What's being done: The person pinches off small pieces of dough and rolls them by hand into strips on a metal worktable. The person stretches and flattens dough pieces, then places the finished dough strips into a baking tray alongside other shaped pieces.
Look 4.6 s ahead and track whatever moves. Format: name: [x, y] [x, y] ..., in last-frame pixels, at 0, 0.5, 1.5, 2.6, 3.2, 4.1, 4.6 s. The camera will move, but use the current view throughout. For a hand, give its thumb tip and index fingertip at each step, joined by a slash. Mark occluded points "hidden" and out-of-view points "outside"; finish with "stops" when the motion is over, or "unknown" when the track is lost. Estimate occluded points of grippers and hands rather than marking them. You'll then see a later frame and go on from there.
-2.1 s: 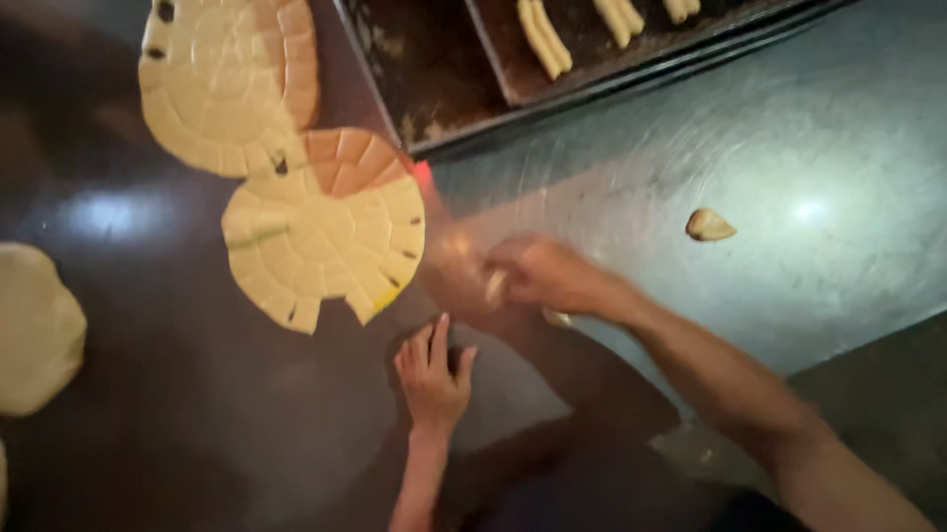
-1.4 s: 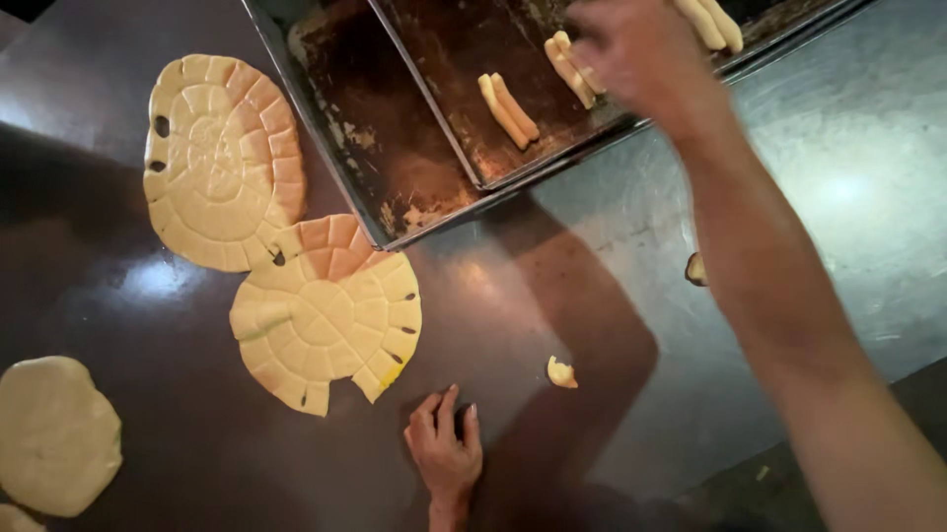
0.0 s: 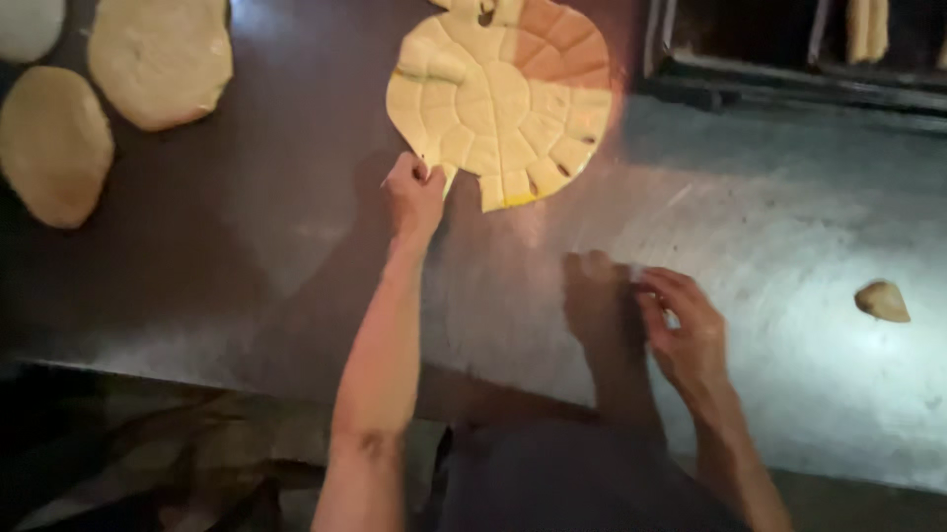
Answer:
hand-shaped dough strip: [440, 174] [493, 346] [515, 310] [476, 307] [347, 327] [437, 366] [433, 383]
rectangular dough piece: hidden [544, 374] hidden hidden [499, 464] [594, 409] [594, 409]
left hand: [441, 162]/[425, 174] [479, 326]/[473, 308] [487, 271]/[496, 291] [341, 358]/[364, 351] [334, 359]/[339, 332] [438, 429]/[432, 400] [413, 396]/[410, 385]
right hand: [641, 293]/[645, 273] [533, 370]/[531, 362] [512, 322]/[512, 311] [509, 289]/[527, 282] [360, 471]/[373, 426] [452, 409]/[432, 383] [393, 363]/[367, 347]

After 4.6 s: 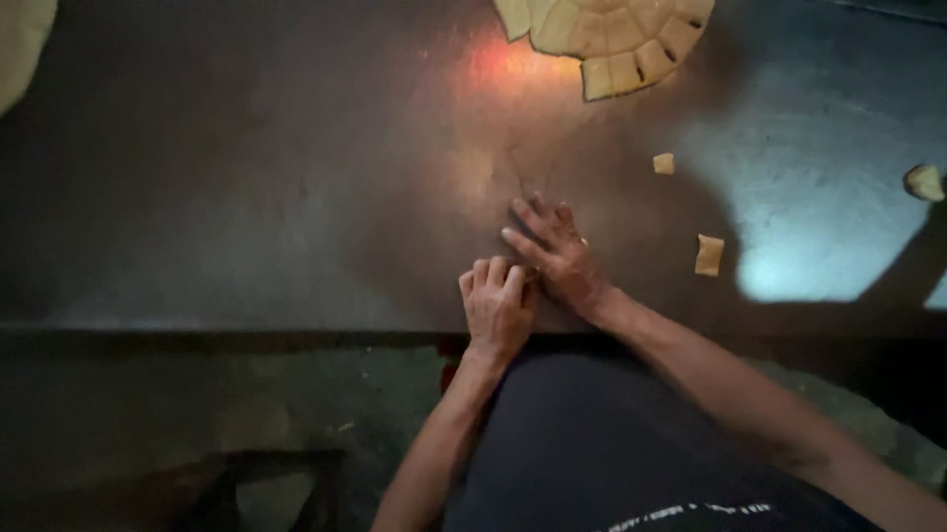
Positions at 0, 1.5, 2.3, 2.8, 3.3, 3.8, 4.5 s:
hand-shaped dough strip: [550, 254] [539, 231] stops
rectangular dough piece: [709, 256] [678, 206] [643, 256] [629, 258] [638, 263] [617, 278] [603, 269]
left hand: [529, 270]/[527, 259] [673, 218]/[671, 217] [640, 327]/[653, 300] [625, 240]/[644, 207] [614, 315]/[630, 279] [596, 332]/[598, 317] [508, 268]/[503, 241]
right hand: [514, 235]/[493, 217] [696, 205]/[687, 204] [667, 172]/[676, 167] [635, 240]/[641, 224] [651, 292]/[646, 267] [621, 239]/[636, 196] [585, 238]/[585, 200]

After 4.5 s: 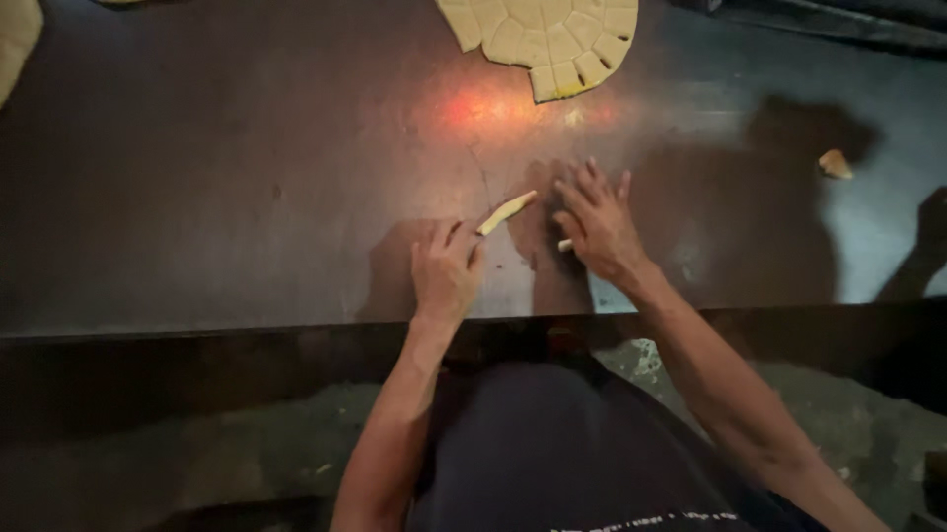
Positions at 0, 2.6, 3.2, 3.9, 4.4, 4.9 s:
scored dough sheet with notched edge: [545, 35] [545, 35] outside outside [780, 129] [716, 197]
left hand: [480, 247]/[473, 221] [582, 203]/[572, 177] outside outside [655, 207]/[680, 162] [600, 184]/[596, 168]
right hand: [550, 214]/[546, 178] [822, 62]/[858, 32] outside outside [813, 269]/[822, 251] [697, 271]/[699, 259]

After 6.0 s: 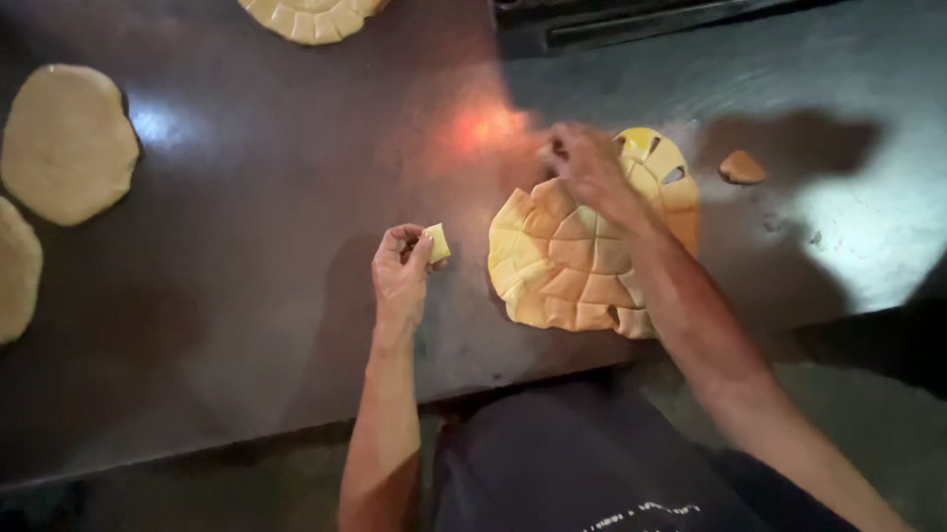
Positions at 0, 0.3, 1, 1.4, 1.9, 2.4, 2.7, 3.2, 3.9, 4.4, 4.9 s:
hand-shaped dough strip: [435, 244] [407, 263] [321, 295] [363, 289] [310, 325] [355, 355] stops
small square dough piece: [550, 151] [446, 204] [421, 288] [377, 260] stops
smooth oval dough round: [16, 273] [16, 273] [16, 273] [16, 273] [16, 273] [16, 273] [16, 273] [16, 273] [45, 267] outside outside
left hand: [426, 235]/[423, 231] [376, 241]/[398, 250] [312, 272]/[343, 274] [379, 284]/[376, 271] [320, 293]/[312, 282] [372, 399]/[360, 377] [226, 355]/[205, 340] [7, 316]/outside [26, 274]/[13, 265] outside outside
right hand: [529, 152]/[541, 143] [442, 205]/[434, 197] [438, 310]/[429, 284] [397, 260]/[410, 258] [407, 308]/[403, 294] [422, 282]/[417, 271] [302, 283]/[296, 265] [34, 249]/[38, 220] [22, 229]/[10, 206] [5, 198]/[5, 175] unknown

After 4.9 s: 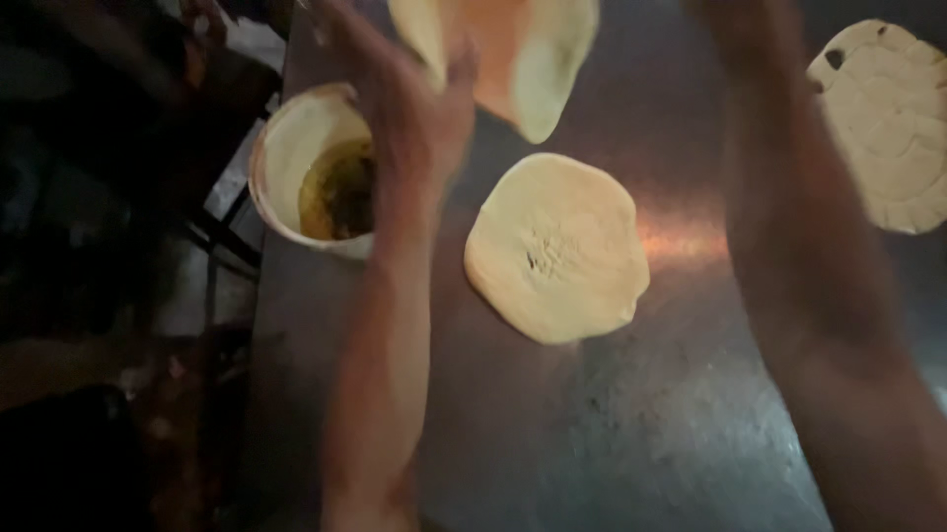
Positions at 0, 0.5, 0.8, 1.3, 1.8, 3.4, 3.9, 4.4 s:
smooth oval dough round: [500, 52] [476, 67] stops
dough round with wrinkled center: [556, 248] [553, 252] [568, 266] [707, 101] [685, 130] [615, 135] [624, 132] [645, 120]
left hand: [467, 5]/outside [514, 234]/[483, 197] [532, 243]/[534, 223] outside [578, 419]/[568, 367] [643, 75]/[624, 60] [645, 70]/[630, 45] [665, 167]/[648, 129]

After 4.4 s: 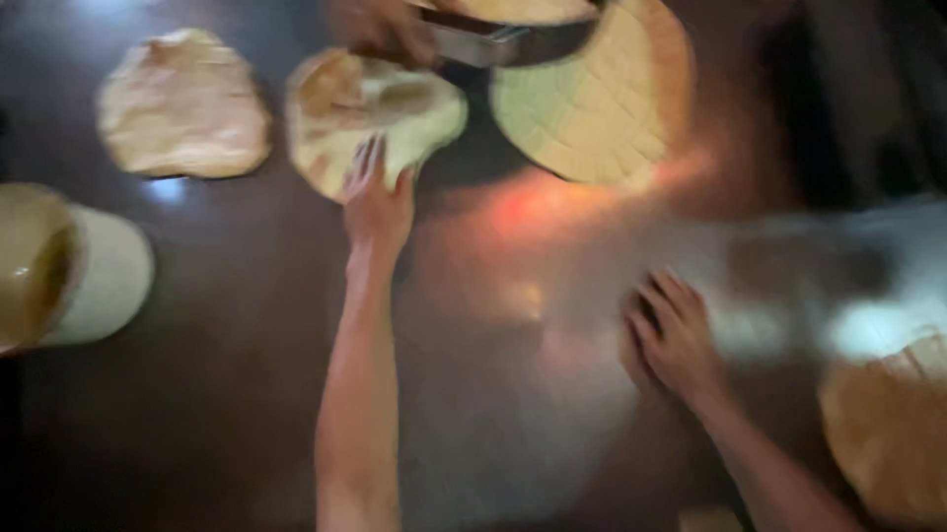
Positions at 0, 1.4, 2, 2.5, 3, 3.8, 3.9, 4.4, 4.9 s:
scored dough sheet with notched edge: [891, 436] [891, 436] [891, 436] [891, 436] [936, 414] [919, 406] outside [942, 413] [942, 413]
hand-shaped dough strip: [710, 522] outside [696, 525] [672, 498] [699, 516] stops
dough round with wrinkled center: [376, 121] hidden hidden hidden hidden [505, 212] [505, 212] hidden hidden
soft dough piece: hidden hidden hidden hidden [795, 370] [776, 325] [788, 350] [815, 460] [825, 451]
left hand: [408, 165]/[379, 131] outside/[679, 512] [658, 491]/[648, 480] [605, 474]/[604, 465] [795, 388]/[797, 342] [758, 332]/[746, 319] [788, 355]/[780, 335] [802, 461]/[794, 450] [849, 522]/[859, 501]
right hand: [636, 316]/[645, 287] [711, 510]/[689, 486] [657, 466]/[653, 434] [679, 473]/[667, 463] [842, 464]/[842, 444] [817, 411]/[813, 391] [831, 402]/[821, 381] [843, 464]/[815, 445] [853, 436]/[830, 411]

